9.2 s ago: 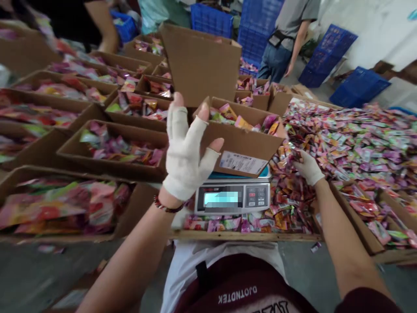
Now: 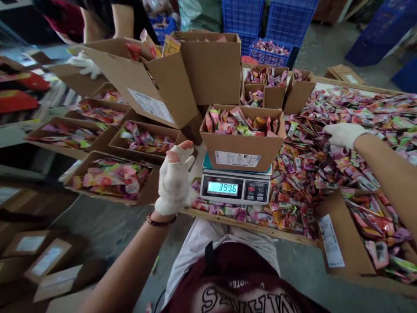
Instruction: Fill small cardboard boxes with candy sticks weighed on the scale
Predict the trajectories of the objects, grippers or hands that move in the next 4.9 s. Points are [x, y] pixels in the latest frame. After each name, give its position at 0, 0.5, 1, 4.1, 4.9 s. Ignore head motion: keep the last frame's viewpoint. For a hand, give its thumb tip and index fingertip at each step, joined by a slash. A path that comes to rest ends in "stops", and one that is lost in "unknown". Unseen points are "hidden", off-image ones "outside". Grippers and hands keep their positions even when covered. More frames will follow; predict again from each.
open cardboard box of candy with white label: [112, 180] [112, 180] [112, 180] [112, 180] [128, 164]
left hand: [168, 149]/[190, 145] [167, 195]/[184, 179] [177, 188]/[189, 175] [1, 175]/[18, 165] [160, 166]/[160, 147]

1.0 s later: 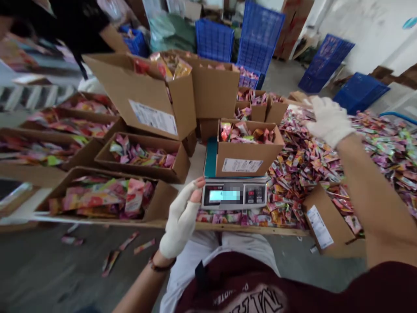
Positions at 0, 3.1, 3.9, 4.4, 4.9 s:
open cardboard box of candy with white label: [104, 198] [104, 198] [112, 183] [60, 175] [5, 158]
open cardboard box of candy with white label: [149, 96] [147, 106] [153, 105] [136, 147] [107, 216]
left hand: [199, 194]/[204, 183] outside [161, 180]/[161, 161] [131, 171]/[135, 158] [77, 174]/[85, 157]
right hand: [297, 121]/[300, 106] [158, 104]/[154, 81] [160, 109]/[160, 96] unknown

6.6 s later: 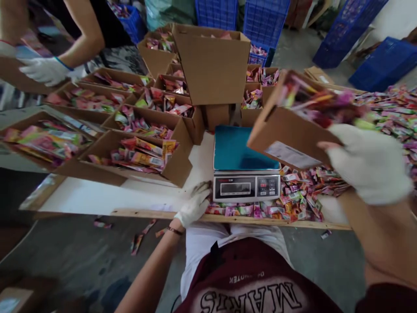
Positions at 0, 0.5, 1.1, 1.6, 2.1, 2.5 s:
open cardboard box of candy with white label: [314, 162] [256, 127] stops
left hand: [208, 199]/[214, 193] [205, 206]/[206, 199] [187, 202]/[191, 198] [205, 193]/[199, 176] [200, 186]/[195, 174] [195, 198]/[192, 192]

